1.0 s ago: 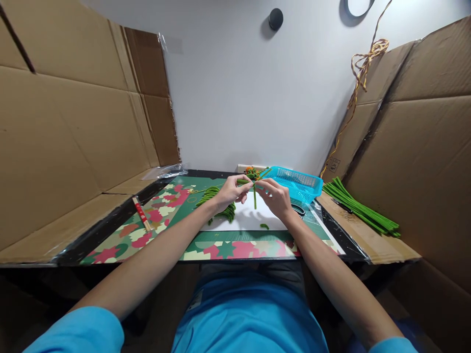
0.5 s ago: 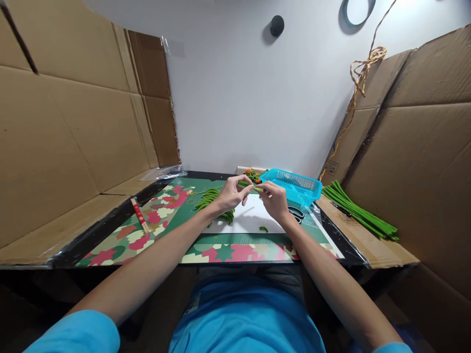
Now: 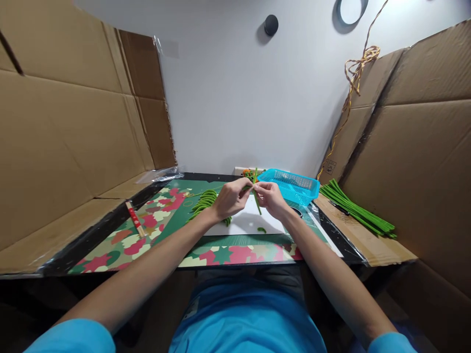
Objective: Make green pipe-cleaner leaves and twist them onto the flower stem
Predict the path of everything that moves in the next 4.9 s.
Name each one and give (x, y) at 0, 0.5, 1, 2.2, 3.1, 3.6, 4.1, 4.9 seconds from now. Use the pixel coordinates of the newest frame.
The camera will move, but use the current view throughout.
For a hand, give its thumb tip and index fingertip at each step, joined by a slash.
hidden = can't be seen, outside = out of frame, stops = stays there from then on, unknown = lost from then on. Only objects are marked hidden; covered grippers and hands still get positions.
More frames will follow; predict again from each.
left hand: (255, 192)/(253, 191) (256, 185)/(251, 187) (258, 189)/(253, 192) (259, 189)/(252, 193) (255, 189)/(254, 190) (254, 184)/(252, 182) (253, 181)/(250, 186) (258, 184)/(256, 188)
right hand: (253, 184)/(254, 195) (257, 190)/(252, 189) (260, 194)/(250, 193) (258, 193)/(252, 193) (254, 182)/(259, 194) (255, 184)/(257, 188) (261, 183)/(261, 185) (251, 193)/(253, 198)

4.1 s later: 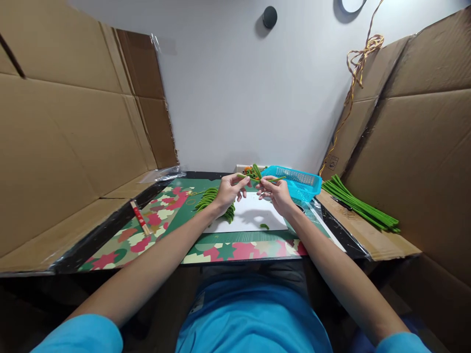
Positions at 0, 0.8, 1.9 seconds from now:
left hand: (253, 178)/(250, 183) (257, 181)/(256, 185) (262, 189)/(260, 195)
right hand: (260, 180)/(261, 181) (251, 189)/(253, 194) (258, 183)/(259, 188)

